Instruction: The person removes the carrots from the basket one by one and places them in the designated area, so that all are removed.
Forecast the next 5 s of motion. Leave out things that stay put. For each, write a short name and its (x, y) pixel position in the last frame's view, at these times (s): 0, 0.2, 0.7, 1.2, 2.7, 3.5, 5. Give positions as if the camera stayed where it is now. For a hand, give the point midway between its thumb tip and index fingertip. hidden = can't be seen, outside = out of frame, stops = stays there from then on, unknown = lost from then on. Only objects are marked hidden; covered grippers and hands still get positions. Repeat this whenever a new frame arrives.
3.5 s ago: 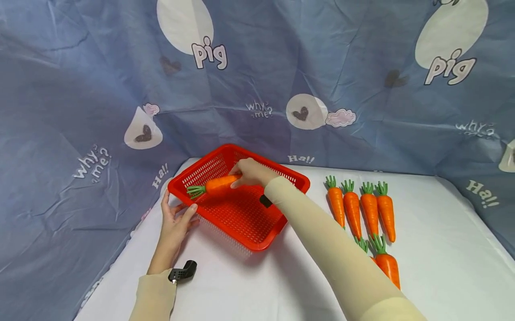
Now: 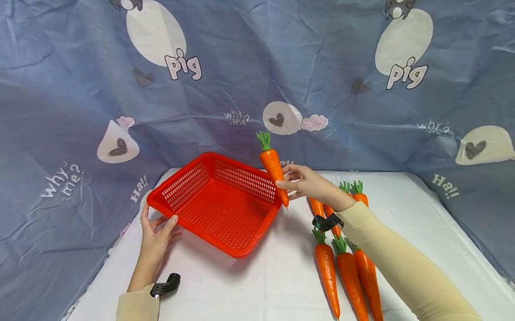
orange toy carrot: (273, 167) (278, 167) (293, 175) (307, 183) (363, 223) (389, 255) (383, 271)
right hand: (272, 181) (277, 182) (290, 188) (304, 198) (359, 238) (387, 270) (379, 281)

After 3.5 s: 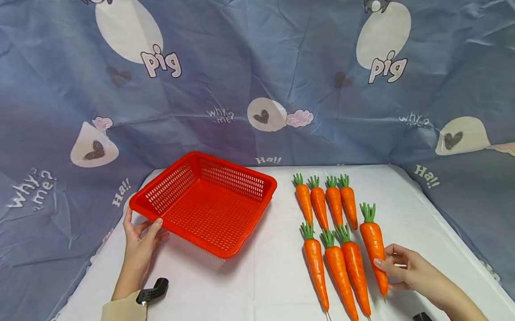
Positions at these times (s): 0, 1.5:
orange toy carrot: (374, 247) (370, 263)
right hand: (372, 262) (366, 272)

